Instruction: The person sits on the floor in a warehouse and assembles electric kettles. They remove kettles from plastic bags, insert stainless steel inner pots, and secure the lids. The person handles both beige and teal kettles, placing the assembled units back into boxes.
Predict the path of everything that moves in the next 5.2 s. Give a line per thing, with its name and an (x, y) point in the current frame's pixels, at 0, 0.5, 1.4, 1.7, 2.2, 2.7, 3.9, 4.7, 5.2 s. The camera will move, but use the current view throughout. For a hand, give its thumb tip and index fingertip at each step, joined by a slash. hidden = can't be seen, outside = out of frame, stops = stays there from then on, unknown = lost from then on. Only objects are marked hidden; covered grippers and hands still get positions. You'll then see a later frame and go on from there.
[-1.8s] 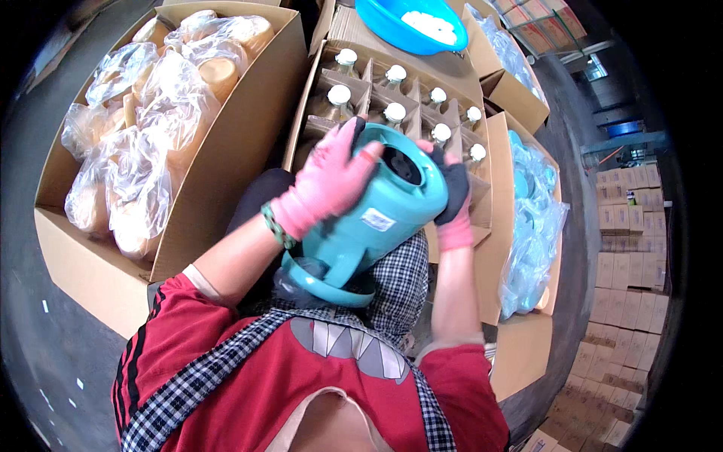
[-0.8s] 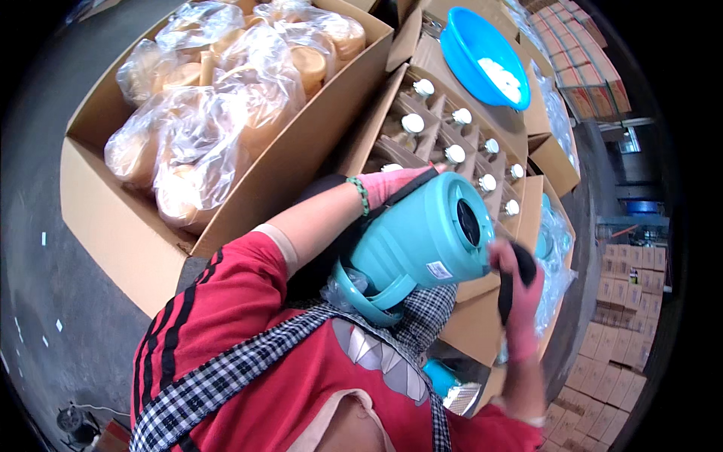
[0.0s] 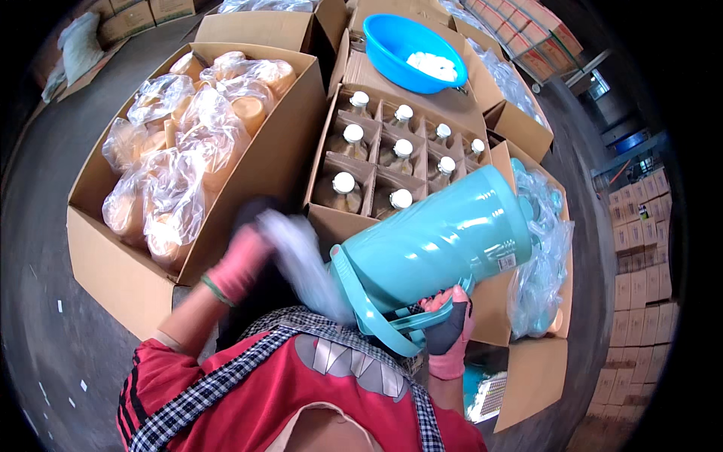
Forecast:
teal kettle: (427, 249) (365, 230) (371, 229) (371, 229) (371, 229) (371, 229) (429, 154) (94, 90) (106, 178)
clear plastic bag: (303, 262) (214, 109) (297, 141) (303, 162) (402, 78) (373, 190) (445, 246) (152, 90) (143, 196)
left hand: (269, 246)/(275, 245) (225, 172)/(202, 150) (263, 144)/(260, 128) (348, 258)/(359, 230) (363, 76)/(337, 52) (329, 200)/(340, 189) (361, 279)/(361, 194) unknown
right hand: (460, 289)/(439, 304) (370, 270)/(371, 277) (377, 183)/(408, 128) (406, 186)/(425, 152) (475, 137)/(469, 125) (413, 294)/(410, 278) (483, 231)/(484, 218) (134, 63)/(141, 47) (196, 160)/(207, 140)

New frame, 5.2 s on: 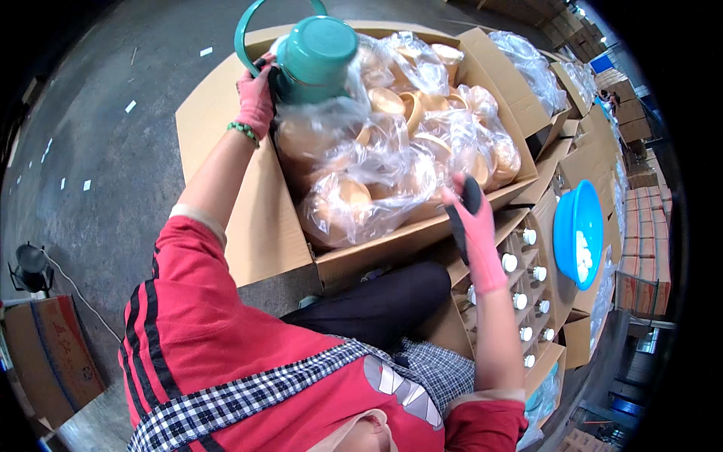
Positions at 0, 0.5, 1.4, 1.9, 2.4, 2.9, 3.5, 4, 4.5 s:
teal kettle: (314, 70) (302, 95) stops
beige kettle: (303, 141) (303, 141) (569, 292) (553, 400) (518, 360) (498, 345) (456, 399) (442, 393) (446, 415)
clear plastic bag: (311, 136) (311, 136) (617, 310) (598, 418) (538, 321) (469, 366) (427, 356) (422, 338) (410, 331)
left hand: (275, 68)/(277, 59) (357, 165)/(350, 136) unknown
right hand: (454, 197)/(464, 181) (457, 320)/(467, 311) (530, 357)/(568, 342) (507, 397)/(529, 390) (512, 382)/(522, 367) (492, 383)/(501, 369) (497, 385)/(499, 373) outside/(534, 447) outside

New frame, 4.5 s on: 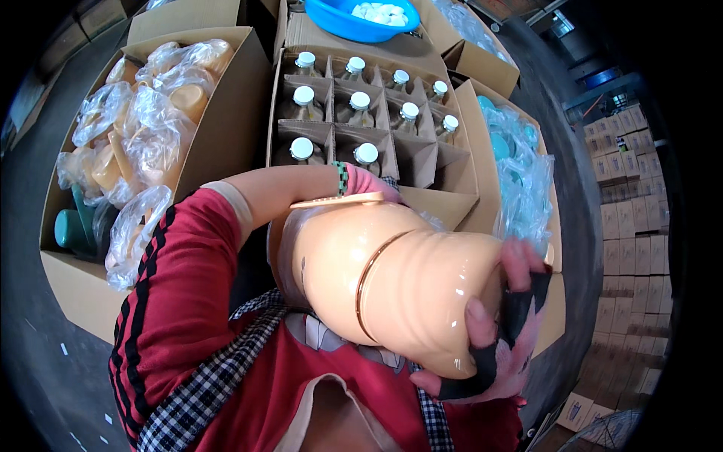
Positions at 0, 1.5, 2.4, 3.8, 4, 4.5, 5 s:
beige kettle: (378, 282) (388, 241) (381, 214) (348, 195) (331, 192) (334, 194) (342, 190)
clear plastic bag: (291, 249) (305, 220) (255, 212) (290, 275) (283, 256) stops
round beige base lid with black center: hidden hidden (271, 191) (365, 130) (352, 125) (355, 129) (373, 126)
left hand: (393, 223)/(404, 216) (349, 226)/(331, 174) (246, 216)/(245, 198) (356, 192)/(317, 116) (290, 112)/(292, 95) (325, 116)/(327, 94) (356, 127)/(346, 96)
right hand: (423, 361)/(465, 308) (532, 238)/(506, 234) (462, 186)/(471, 142) (309, 294)/(314, 274) (354, 265)/(356, 253) (418, 131)/(401, 119) (431, 118)/(410, 111)

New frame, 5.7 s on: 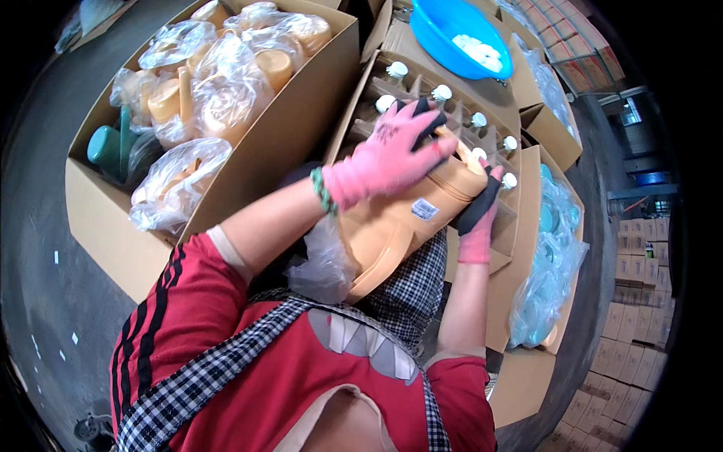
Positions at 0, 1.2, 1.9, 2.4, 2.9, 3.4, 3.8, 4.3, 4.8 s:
round beige base lid with black center: (452, 158) (344, 89) (336, 90) (298, 78) (291, 52) (314, 110) (317, 111) (442, 143) (426, 160)
shiny silver inner pot: hidden hidden (450, 165) (527, 117) (439, 85) (424, 148) (414, 163) (424, 180) hidden
left hand: (439, 142)/(432, 111) (312, 98)/(327, 88) (312, 107)/(324, 95) (343, 83)/(370, 84) (364, 58)/(362, 57) (341, 89)/(374, 93) (365, 96)/(393, 96) (406, 152)/(424, 85) (407, 131)/(414, 121)
right hand: (501, 167)/(475, 152) (434, 169)/(423, 172) (464, 169)/(472, 166) (604, 199)/(593, 190) (482, 147)/(454, 136) (447, 181)/(452, 147) (408, 180)/(423, 164) (508, 147)/(471, 129) (480, 170)/(459, 159)

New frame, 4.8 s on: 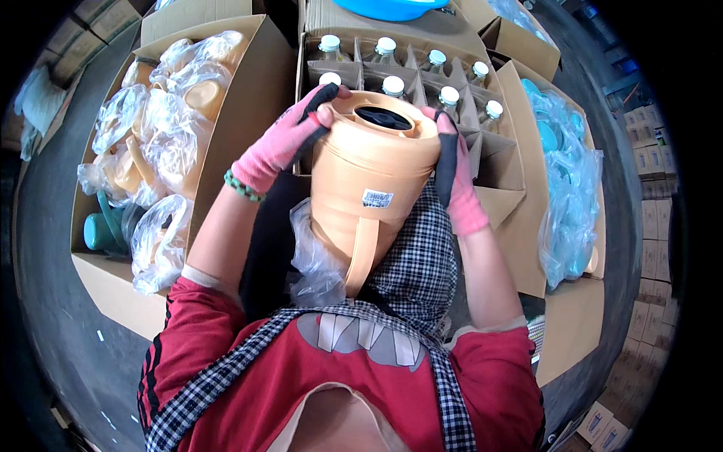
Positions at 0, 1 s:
beige kettle: (364, 198) (379, 210)
round beige base lid with black center: (381, 127) (399, 133)
left hand: (331, 111)/(349, 91) (388, 156)/(363, 116)

